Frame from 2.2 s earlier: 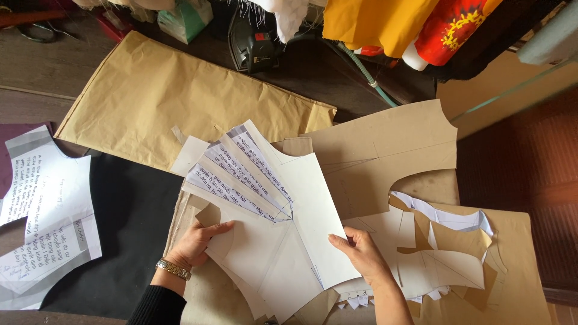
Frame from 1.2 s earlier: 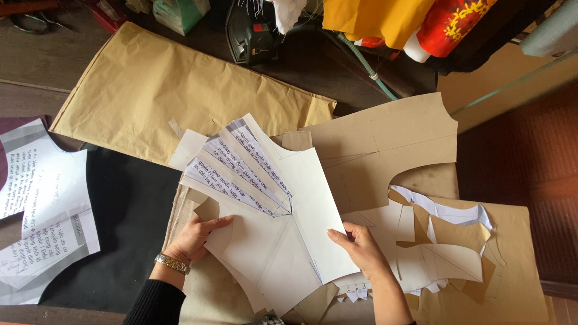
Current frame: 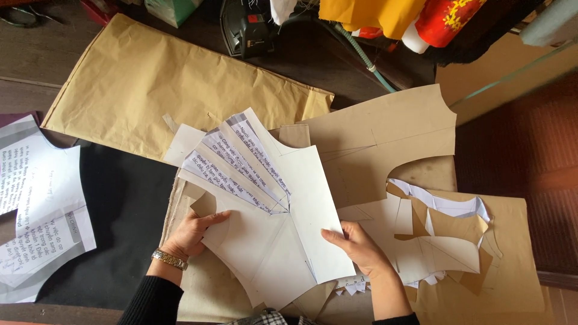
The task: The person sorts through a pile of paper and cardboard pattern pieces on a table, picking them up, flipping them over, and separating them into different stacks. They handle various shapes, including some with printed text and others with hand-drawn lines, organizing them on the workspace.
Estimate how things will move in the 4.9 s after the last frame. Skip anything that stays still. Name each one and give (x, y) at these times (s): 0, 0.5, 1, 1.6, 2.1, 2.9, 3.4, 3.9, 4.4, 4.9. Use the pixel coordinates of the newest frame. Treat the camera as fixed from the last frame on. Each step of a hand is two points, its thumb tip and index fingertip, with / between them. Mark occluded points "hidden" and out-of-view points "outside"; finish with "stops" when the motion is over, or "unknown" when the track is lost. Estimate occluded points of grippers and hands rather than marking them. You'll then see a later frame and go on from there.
white bodice pattern with fanned printed inserts: (267, 209) (271, 207) (451, 159) (468, 183) (490, 195) (492, 214) (368, 178) (297, 197) (178, 189) (160, 210)
stack of white and brown bodice patterns: (182, 144) (184, 145) (242, 197) (168, 175) (201, 166) (233, 122) (256, 129) stops
left hand: (227, 215)/(232, 208) (227, 215)/(229, 208) (212, 209)/(210, 200) (134, 205)/(133, 206) (172, 185)/(175, 187) (214, 104)/(207, 94) (282, 162)/(290, 156) (251, 217)/(255, 213) (150, 230)/(152, 219) (138, 251)/(136, 247)
right hand: (321, 232)/(345, 241) (326, 232)/(355, 239) (435, 220)/(438, 211) (452, 238)/(453, 236) (468, 252)/(473, 251) (470, 269)/(473, 266) (389, 240)/(389, 235) (354, 235)/(350, 231) (399, 228)/(392, 218) (382, 205)/(374, 200)

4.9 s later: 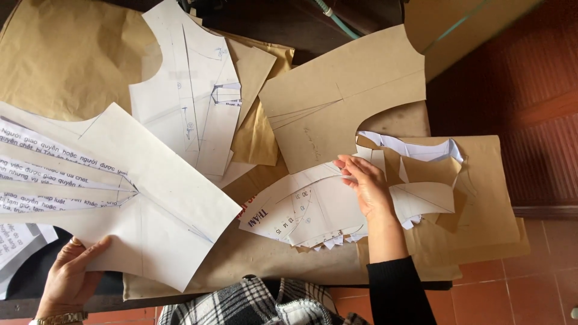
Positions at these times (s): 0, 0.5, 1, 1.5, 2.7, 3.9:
curved brown and white pattern strips: (280, 183) (289, 179) (284, 171) (283, 182) (316, 217) (317, 225)
brown cardboard bodice pattern: (341, 95) (338, 96) (331, 87) stops
left hand: (105, 241)/(102, 237) (105, 242)/(103, 234) (104, 243)/(100, 238) (104, 243)/(99, 240) (101, 246)/(94, 246) (100, 245)/(99, 237)
right hand: (348, 161)/(342, 157) (345, 146)/(343, 142) (337, 120)/(321, 111) (321, 163)/(321, 163) (363, 200)/(359, 184) (326, 219)/(336, 190)

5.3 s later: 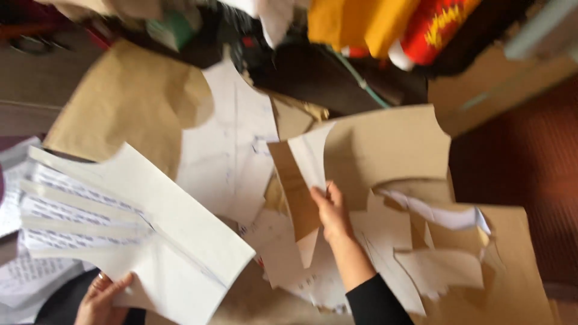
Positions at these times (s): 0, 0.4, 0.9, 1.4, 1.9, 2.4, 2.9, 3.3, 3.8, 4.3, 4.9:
white bodice pattern with fanned printed inserts: (140, 230) (141, 229) (137, 231) (140, 227) (139, 229) (144, 231) (146, 236) (144, 232) (153, 232) stops
curved brown and white pattern strips: (303, 176) (256, 142) (250, 154) (250, 154) (250, 154) (250, 154) (250, 154) (250, 154) (250, 154) hidden hidden
white bodice piece with radiating lines: (375, 253) (375, 253) (375, 253) (324, 258) (356, 269) (295, 187) (226, 149) stops
white pattern piece with spiral: hidden hidden hidden hidden hidden hidden (373, 243) (373, 243) (373, 243) (386, 253) (444, 259)
left hand: (129, 277)/(128, 260) (130, 279)/(130, 266) (127, 278)/(127, 267) (123, 276)/(121, 270) (121, 278)/(122, 265) (130, 277)/(128, 266) (130, 279)/(132, 263) (127, 278)/(129, 266) (125, 284)/(126, 267) stops
right hand: (313, 189)/(316, 191) (270, 158)/(272, 161) (338, 204)/(340, 204) (352, 256)/(365, 241) (392, 262)/(391, 263) (329, 189)/(326, 184) (296, 171)/(291, 165) (381, 226)/(377, 227) (379, 254)/(394, 255) (423, 267)/(428, 259) (473, 293)/(477, 283)

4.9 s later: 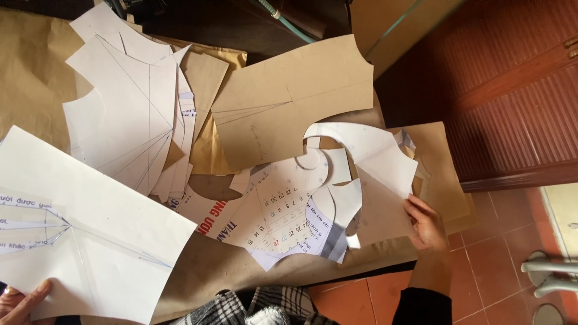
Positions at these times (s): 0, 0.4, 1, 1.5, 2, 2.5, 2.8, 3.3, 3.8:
white bodice pattern with fanned printed inserts: (70, 227) (69, 228) (70, 230) (56, 234) (46, 230) (63, 233) stops
white pattern piece with spiral: (375, 181) (352, 188) (366, 195) (377, 124) (146, 92) (105, 107) stops
left hand: (49, 286)/(46, 273) (47, 286)/(42, 269) (46, 286)/(44, 274) (54, 297)/(54, 278) (55, 287)/(48, 266) (43, 289)/(37, 269) (42, 289)/(33, 265) (47, 284)/(40, 265) (47, 285)/(41, 267)
right hand: (404, 204)/(407, 195) (389, 210)/(387, 205) (399, 214)/(404, 212) (417, 161)/(428, 136) (185, 111)/(197, 107) (307, 153)/(306, 154) (314, 216)/(330, 206) (325, 172)/(347, 154) (333, 168)/(344, 158)

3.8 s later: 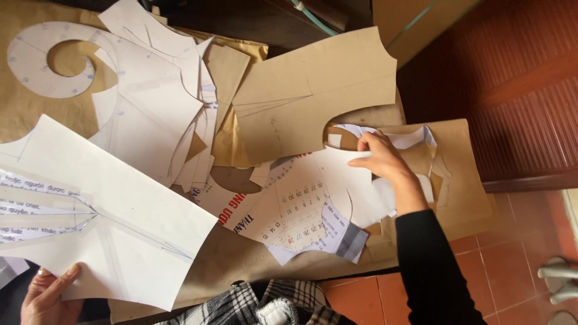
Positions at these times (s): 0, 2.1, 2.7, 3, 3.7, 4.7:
white bodice pattern with fanned printed inserts: (90, 217) outside (8, 302) outside (32, 239) (110, 204)
calendar-paper pattern piece with spiral: (294, 200) outside (123, 57) stops
small white piece with red letters: hidden hidden (154, 143) (135, 145) (140, 139) (142, 118)
printed-text pattern piece with grey border: (334, 233) (334, 233) (334, 233) (334, 233) (334, 233) (298, 205)
left hand: (74, 268)/(69, 250) outside outside outside (14, 295)/outside (91, 256)/(91, 245)
right hand: (351, 164)/(363, 154) outside (196, 153)/(198, 142) (177, 163)/(189, 144) (180, 164)/(193, 151) (314, 243)/(327, 204)

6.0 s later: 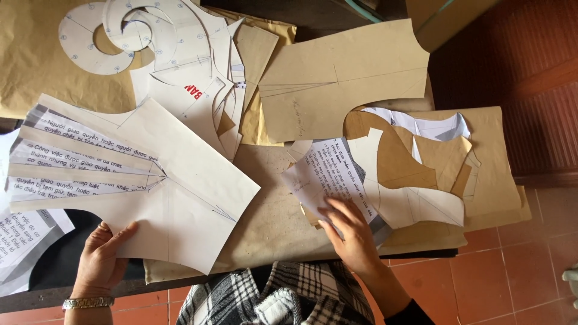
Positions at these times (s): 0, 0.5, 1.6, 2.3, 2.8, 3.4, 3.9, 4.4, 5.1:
white bodice pattern with fanned printed inserts: (144, 181) (151, 181) outside outside outside outside outside outside outside
printed-text pattern piece with grey border: (332, 181) (344, 181) outside outside outside outside (68, 102) (70, 110) (70, 110)
left hand: (133, 227)/(128, 222) (135, 228)/(136, 218) outside outside outside outside outside outside outside
right hand: (323, 222)/(321, 208) (385, 200)/(394, 216) (17, 188)/(24, 190) outside unknown

